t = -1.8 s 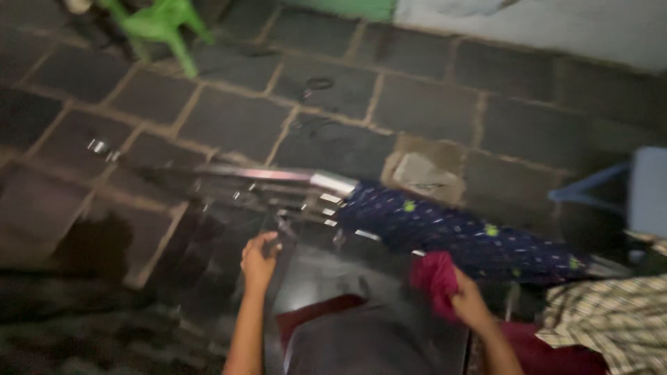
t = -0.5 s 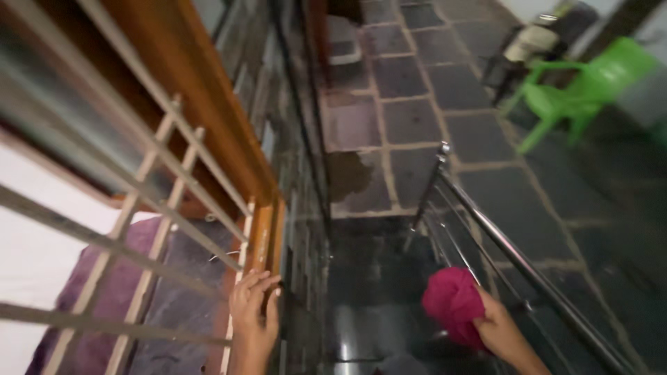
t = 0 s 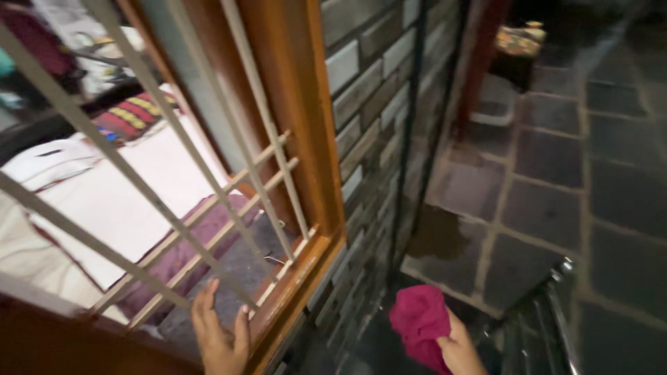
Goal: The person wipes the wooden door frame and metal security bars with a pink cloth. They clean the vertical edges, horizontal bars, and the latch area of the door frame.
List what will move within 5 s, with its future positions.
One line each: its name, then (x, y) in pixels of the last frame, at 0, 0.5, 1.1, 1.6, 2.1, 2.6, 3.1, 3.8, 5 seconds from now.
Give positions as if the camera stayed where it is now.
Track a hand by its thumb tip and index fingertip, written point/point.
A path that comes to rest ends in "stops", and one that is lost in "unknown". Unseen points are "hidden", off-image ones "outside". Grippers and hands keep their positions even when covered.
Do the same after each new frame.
pink cloth: (420, 324) (365, 263) (367, 248) (374, 255) (362, 269) (362, 273) (236, 270) (215, 303) (189, 260)
left hand: (244, 308)/(215, 284) (232, 294)/(218, 267) (230, 320)/(232, 307) (213, 303)/(215, 298) (160, 303)/(132, 288) (178, 284)/(143, 263) (135, 306)/(64, 302) (98, 318)/(61, 284) (98, 311)/(52, 292)
right hand: (430, 330)/(430, 299) (374, 266)/(370, 249) (375, 249)/(375, 234) (380, 252)/(375, 238) (369, 268)/(364, 253) (368, 275)/(364, 256) (241, 284)/(236, 250) (229, 316)/(210, 289) (194, 252)/(192, 238)

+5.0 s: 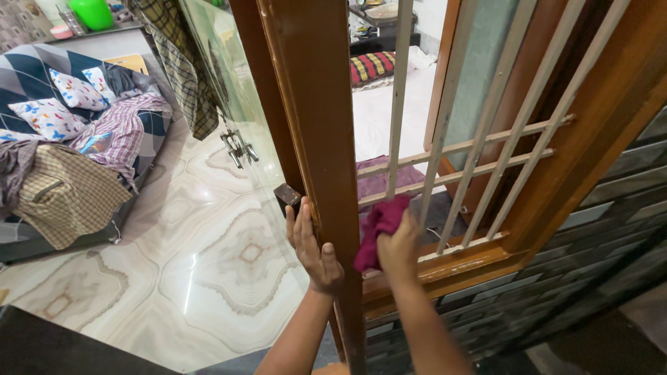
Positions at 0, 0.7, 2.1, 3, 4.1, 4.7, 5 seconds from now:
pink cloth: (379, 229) (429, 264) (414, 182) (383, 165) hidden outside outside
left hand: (326, 242)/(303, 206) (326, 240)/(302, 208) (339, 236)/(320, 216) (342, 234)/(330, 225) (369, 330)/(355, 322) outside unknown
right hand: (388, 225)/(391, 211) (435, 256)/(436, 243) (397, 202)/(398, 171) (373, 176)/(377, 147) (98, 226)/(0, 157) unknown

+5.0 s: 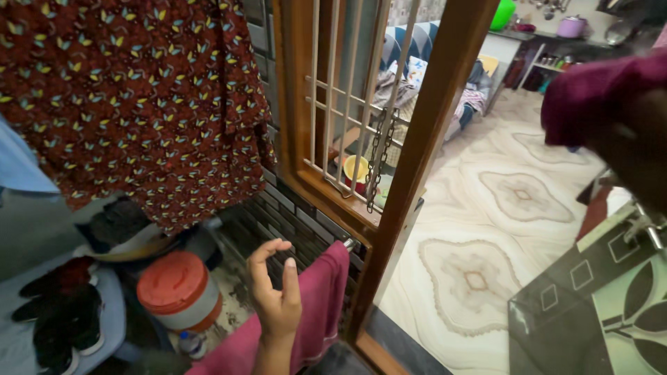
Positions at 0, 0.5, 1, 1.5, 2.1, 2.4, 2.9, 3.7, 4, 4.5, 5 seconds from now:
pink cloth: outside outside outside outside outside outside outside outside outside outside (342, 55)
left hand: (290, 261)/(279, 244) (360, 123)/(355, 82) (445, 4)/outside (438, 15)/(436, 20) (438, 19)/(437, 21) (441, 31)/(438, 26) (434, 18)/(437, 20) (442, 23)/(445, 24) (395, 56)/(403, 49) (300, 64)/(293, 43) (291, 144)/(286, 131)

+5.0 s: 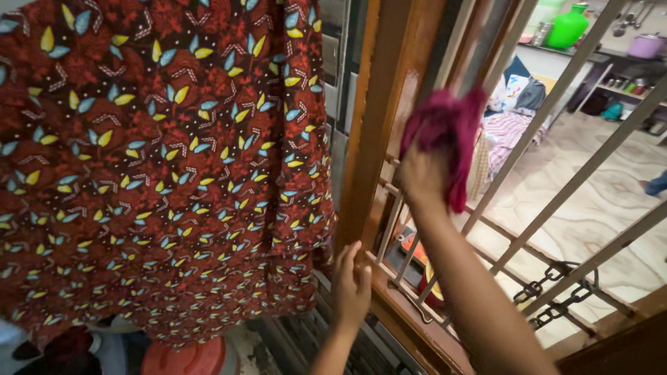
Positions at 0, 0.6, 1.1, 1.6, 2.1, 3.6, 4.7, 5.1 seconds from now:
pink cloth: (448, 138) (397, 232) (378, 287) (382, 281) (381, 270) (433, 317) (439, 341) (460, 366)
left hand: (365, 265)/(356, 241) (322, 294)/(315, 274) (327, 310)/(323, 292) (307, 339)/(303, 318) (307, 351)/(304, 331) outside outside outside
right hand: (415, 145)/(428, 115) (372, 234)/(371, 227) (372, 299)/(363, 278) (364, 290)/(361, 271) (357, 262)/(362, 250) (411, 334)/(405, 316) (421, 361)/(413, 340) outside/(440, 362)

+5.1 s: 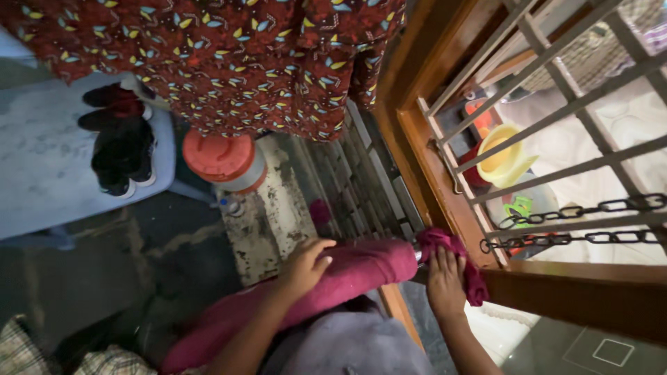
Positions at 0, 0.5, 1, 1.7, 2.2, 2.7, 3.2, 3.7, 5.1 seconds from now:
pink cloth: (452, 260) (451, 280) (447, 258) (433, 368) outside outside (659, 241) outside (536, 163)
small rectangular tray with orange soap: (479, 115) (479, 115) (479, 115) (479, 115) (479, 115) (479, 115) (479, 115) (479, 115) (482, 175)
left hand: (330, 258)/(333, 243) (310, 278)/(308, 259) (317, 313)/(316, 291) outside outside outside outside/(665, 280) (640, 149)/(640, 127) (494, 198)/(492, 194)
right hand: (435, 270)/(435, 250) (421, 287)/(428, 273) (422, 264)/(424, 243) outside/(443, 366) outside/(515, 356) outside outside outside (535, 167)/(524, 143)

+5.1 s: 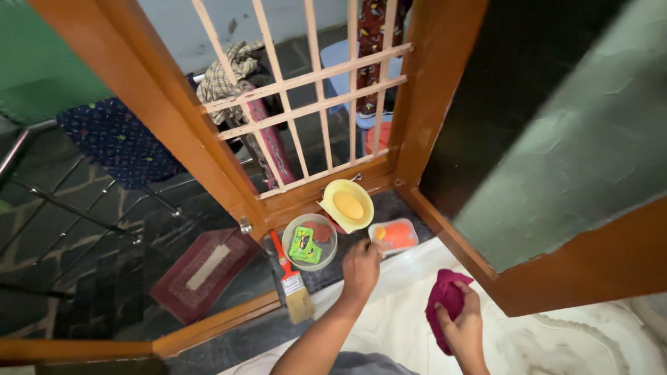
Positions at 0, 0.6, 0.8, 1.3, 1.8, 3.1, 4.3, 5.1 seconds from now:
pink cloth: (445, 306) (400, 229) (400, 232) (400, 222) (390, 269) (369, 255) (293, 303) (279, 298)
small rectangular tray with orange soap: (394, 235) (314, 298) (299, 301) (297, 308) (341, 270) (396, 231) stops
paintbrush with orange handle: (290, 277) (290, 277) (290, 277) (290, 277) (290, 277) (290, 277) (180, 357) (203, 346)
left hand: (380, 255)/(379, 246) (290, 327)/(289, 324) (276, 329)/(274, 325) (274, 335)/(272, 331) (316, 293)/(313, 288) (283, 284)/(279, 267) outside/(174, 373) outside/(192, 367)
right hand: (440, 305)/(459, 284) (391, 240)/(397, 224) (382, 238)/(392, 219) (381, 231)/(375, 215) (383, 281)/(366, 268) (364, 265)/(355, 248) (293, 319)/(277, 302) (271, 318)/(257, 312)

